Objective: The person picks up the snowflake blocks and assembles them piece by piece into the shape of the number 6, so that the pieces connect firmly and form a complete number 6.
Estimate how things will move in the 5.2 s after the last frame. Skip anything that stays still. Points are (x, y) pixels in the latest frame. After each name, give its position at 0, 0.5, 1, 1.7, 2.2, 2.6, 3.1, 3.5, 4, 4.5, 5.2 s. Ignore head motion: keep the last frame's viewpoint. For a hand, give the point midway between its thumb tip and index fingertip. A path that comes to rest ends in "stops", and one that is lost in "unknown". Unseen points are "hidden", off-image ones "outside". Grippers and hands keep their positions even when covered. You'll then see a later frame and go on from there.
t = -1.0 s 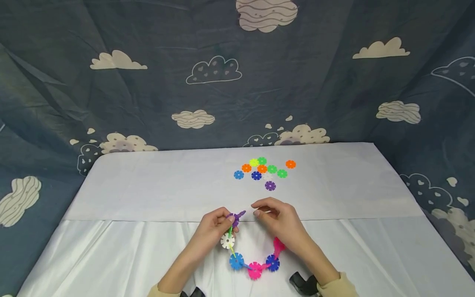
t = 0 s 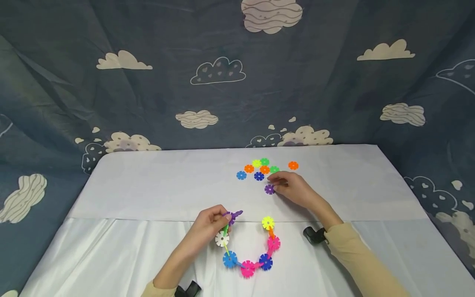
multicolored snowflake block assembly: (248, 245) (246, 245) (245, 245) (249, 247) (246, 247) (247, 247) (245, 248) (240, 252) stops
purple snowflake block: (237, 214) (236, 213) (238, 215) (244, 220) (244, 224) (243, 223) (239, 223) hidden hidden hidden hidden
purple snowflake block: (269, 189) (268, 193) (273, 195) (257, 216) (253, 220) (251, 218) (248, 220) (239, 224) (234, 224) stops
left hand: (238, 219) (236, 218) (238, 219) (244, 222) (244, 226) (245, 224) (245, 217) (245, 225) (241, 224) (239, 223) (239, 221)
right hand: (277, 184) (274, 193) (279, 194) (264, 213) (260, 220) (257, 219) (258, 215) (265, 204) (270, 179) (263, 178) (268, 186)

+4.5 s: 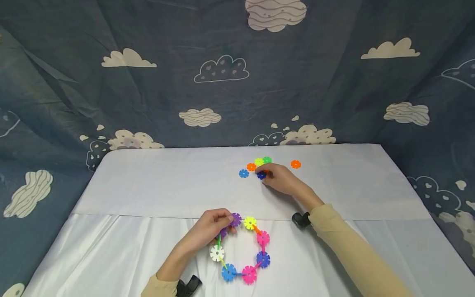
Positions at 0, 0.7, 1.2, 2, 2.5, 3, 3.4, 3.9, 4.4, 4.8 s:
multicolored snowflake block assembly: (240, 249) (242, 248) (245, 246) (249, 245) (250, 246) (246, 248) (247, 239) (247, 233) stops
purple snowflake block: (235, 219) (235, 218) (238, 215) (239, 215) (239, 216) (232, 220) (235, 213) (234, 206) stops
dark blue snowflake block: (261, 175) (267, 182) (264, 198) (250, 213) (250, 213) (242, 218) (245, 212) stops
left hand: (241, 221) (241, 219) (244, 215) (245, 215) (245, 215) (241, 219) (244, 213) (245, 208) (247, 209) (247, 211)
right hand: (265, 176) (271, 184) (267, 198) (257, 215) (255, 213) (264, 220) (265, 209) (264, 204) (264, 205) (263, 208)

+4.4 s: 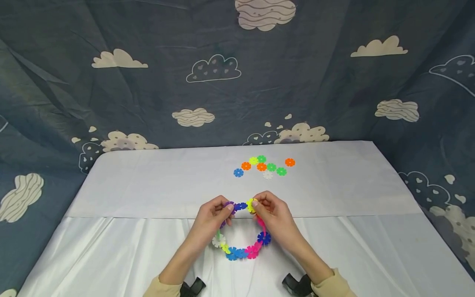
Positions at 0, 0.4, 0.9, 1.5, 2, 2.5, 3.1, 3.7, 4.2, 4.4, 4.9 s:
purple snowflake block: (229, 205) (230, 207) (231, 208) (230, 206) (229, 214) (228, 211) (229, 212) (231, 211) (234, 217) hidden hidden
dark blue snowflake block: (240, 206) (239, 208) (241, 211) (241, 207) (242, 214) (240, 212) (242, 213) (244, 211) (244, 215) (243, 216) (246, 220)
white snowflake block: (268, 175) (268, 175) (268, 175) (268, 175) (268, 175) (268, 176) (272, 180) (278, 191) (250, 215) stops
left hand: (241, 207) (241, 210) (242, 211) (242, 207) (241, 213) (240, 212) (241, 211) (244, 212) (248, 217) (247, 219) (249, 224)
right hand: (258, 203) (257, 206) (256, 206) (260, 201) (276, 181) (272, 177) (276, 181) (282, 190) (257, 210) stops

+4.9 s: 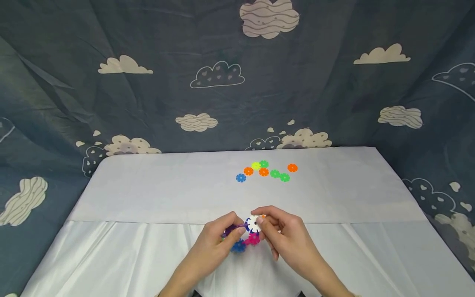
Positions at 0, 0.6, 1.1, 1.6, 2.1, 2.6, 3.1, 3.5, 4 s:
white snowflake block: (253, 224) (253, 227) (250, 221) (248, 220) (242, 216) (242, 218) (244, 219) (247, 220) (247, 223)
orange snowflake block: (292, 167) (292, 167) (292, 167) (292, 167) (292, 168) (294, 174) (289, 189) (270, 209) (257, 216)
left hand: (252, 229) (253, 233) (252, 226) (249, 225) (243, 219) (244, 217) (246, 220) (249, 222) (248, 223)
right hand: (259, 217) (257, 221) (271, 203) (300, 171) (297, 168) (298, 175) (294, 188) (275, 207) (261, 215)

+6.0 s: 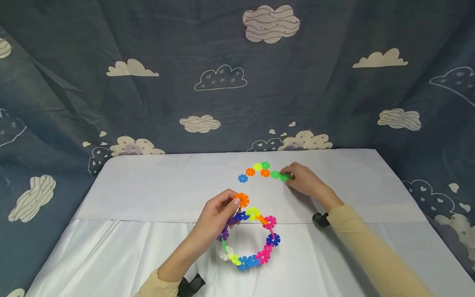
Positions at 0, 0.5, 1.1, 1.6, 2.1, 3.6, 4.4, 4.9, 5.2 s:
green snowflake block: (285, 177) (288, 180) (269, 183) (254, 188) (250, 193) (253, 192) (249, 197) (250, 196) (246, 191)
right hand: (289, 177) (292, 180) (273, 182) (263, 191) (257, 196) (254, 198) (256, 197) (259, 197) (257, 183)

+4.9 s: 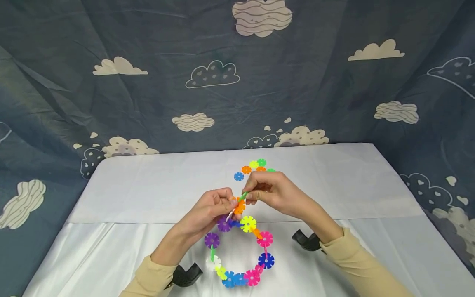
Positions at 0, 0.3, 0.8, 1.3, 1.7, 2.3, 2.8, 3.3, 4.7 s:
multicolored snowflake block assembly: (240, 248) (247, 237) (244, 239) (244, 238) (244, 238) (244, 240) (242, 244) (244, 246) (244, 240)
orange snowflake block: (238, 206) (238, 203) (235, 206) (236, 204) (235, 203) (239, 206) (240, 210) (243, 209) (227, 208)
green snowflake block: (243, 196) (240, 191) (237, 193) (238, 192) (237, 191) (242, 193) (243, 198) (245, 198) (228, 198)
green snowflake block: (271, 171) (271, 171) (271, 171) (272, 174) (271, 174) (254, 181) (247, 189) (246, 186) (227, 188)
left hand: (242, 204) (243, 201) (241, 201) (242, 200) (242, 198) (245, 200) (247, 204) (249, 203) (238, 190)
right hand: (253, 196) (252, 182) (279, 169) (277, 173) (278, 173) (260, 178) (253, 187) (252, 187) (247, 172)

